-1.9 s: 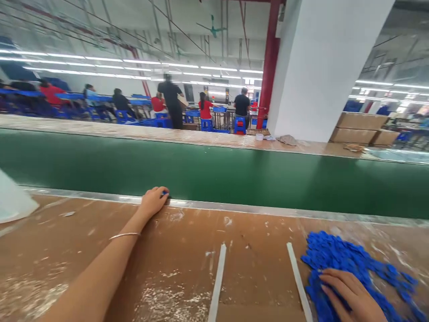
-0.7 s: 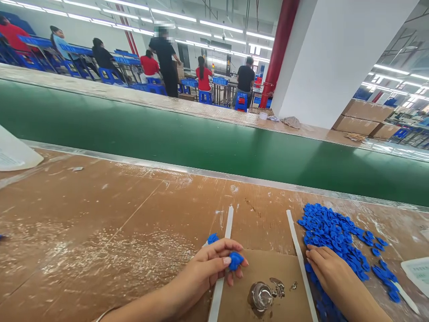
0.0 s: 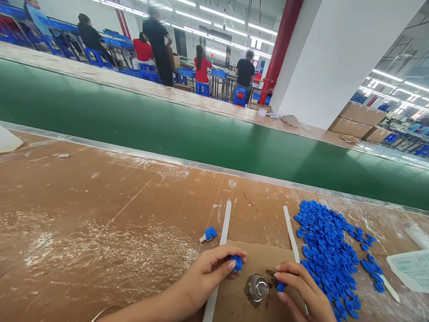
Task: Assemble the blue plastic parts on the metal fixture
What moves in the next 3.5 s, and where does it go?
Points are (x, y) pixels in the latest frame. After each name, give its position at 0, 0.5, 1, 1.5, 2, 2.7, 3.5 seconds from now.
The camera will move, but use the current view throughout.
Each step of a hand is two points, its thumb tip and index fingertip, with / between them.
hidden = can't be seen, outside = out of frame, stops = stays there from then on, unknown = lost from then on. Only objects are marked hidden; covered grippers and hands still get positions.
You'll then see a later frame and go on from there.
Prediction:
blue and white plastic assembly: (236, 263) (232, 264) (240, 296) (242, 314) (239, 310) hidden hidden
blue and white plastic assembly: (209, 234) (209, 234) (209, 234) (209, 234) (209, 234) (214, 234) (226, 251)
flat blue plastic cover: (281, 285) (267, 290) (269, 298) (251, 311) hidden hidden hidden
left hand: (241, 264)/(245, 261) (243, 281)/(241, 264) (245, 321)/(245, 271) outside/(245, 285) outside/(242, 287) (209, 225)/(207, 228) (235, 256)/(230, 256)
right hand: (284, 293)/(276, 281) (271, 299)/(266, 285) (280, 316)/(275, 277) outside/(256, 302) outside/(245, 306) (301, 232)/(299, 239) (286, 300)/(278, 296)

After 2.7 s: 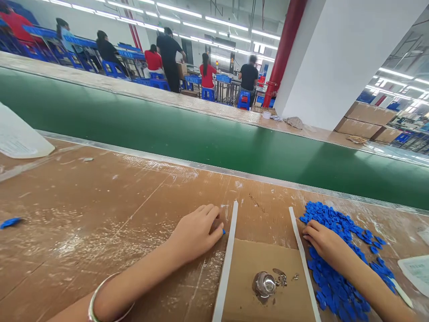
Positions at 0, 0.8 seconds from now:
blue and white plastic assembly: (223, 232) (235, 247)
left hand: (218, 223)/(217, 225) (244, 251)/(239, 252)
right hand: (308, 232)/(306, 239) (293, 295)/(285, 290)

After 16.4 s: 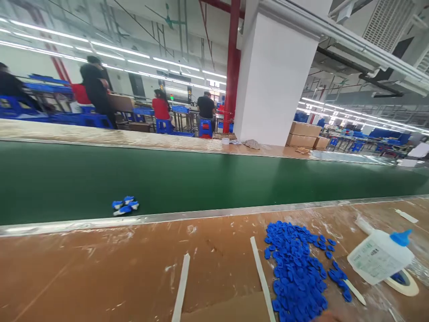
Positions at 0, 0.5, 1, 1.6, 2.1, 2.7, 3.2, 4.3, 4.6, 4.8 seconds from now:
blue and white plastic assembly: hidden hidden hidden hidden hidden (180, 304) outside outside (108, 272) (119, 281)
blue and white plastic assembly: (124, 209) (140, 208) (156, 212) (174, 276) (180, 269) (143, 316) stops

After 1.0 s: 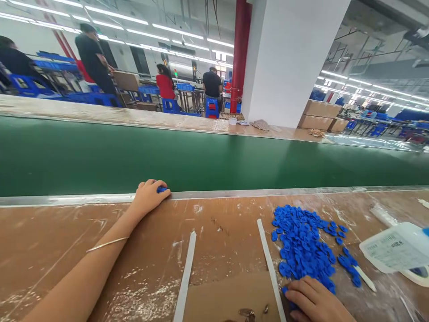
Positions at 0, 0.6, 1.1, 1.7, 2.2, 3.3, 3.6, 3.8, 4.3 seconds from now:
blue and white plastic assembly: hidden hidden hidden (169, 301) outside outside (104, 251) (119, 257) (72, 277)
blue and white plastic assembly: (162, 190) (180, 250) (185, 244) (149, 287) stops
left hand: (167, 189)/(167, 189) (184, 251)/(192, 245) (183, 245)/(191, 242) (205, 277)/(206, 254) (208, 303)/(212, 271) outside/(201, 274) (132, 239)/(137, 230) (133, 246)/(142, 240) (162, 254)/(173, 251)

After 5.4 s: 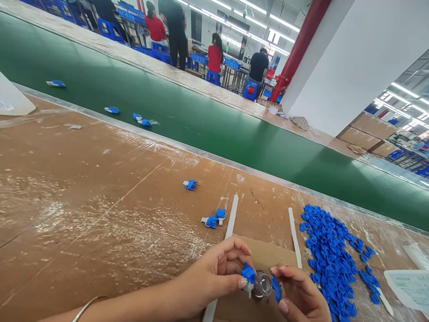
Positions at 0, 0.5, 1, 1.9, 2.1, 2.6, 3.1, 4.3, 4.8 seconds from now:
blue and white plastic assembly: (249, 277) (243, 294) (241, 291) (169, 180) (169, 180) (169, 180) (169, 180) hidden hidden
blue and white plastic assembly: (221, 216) (221, 216) (221, 216) (221, 214) (225, 217) (248, 269) (248, 285) hidden hidden
flat blue plastic cover: hidden hidden hidden hidden (273, 278) (265, 284) (254, 291) hidden hidden
blue and white plastic assembly: (145, 123) (145, 123) (145, 123) (145, 123) (145, 123) (145, 123) (145, 123) (214, 145) (230, 155)
left hand: (250, 286)/(247, 259) (249, 307)/(247, 264) (248, 298)/(238, 273) (223, 217)/(221, 208) (224, 221)/(224, 218) (249, 286)/(250, 248) (248, 309)/(247, 266) (212, 158)/(214, 153) (232, 159)/(232, 155)

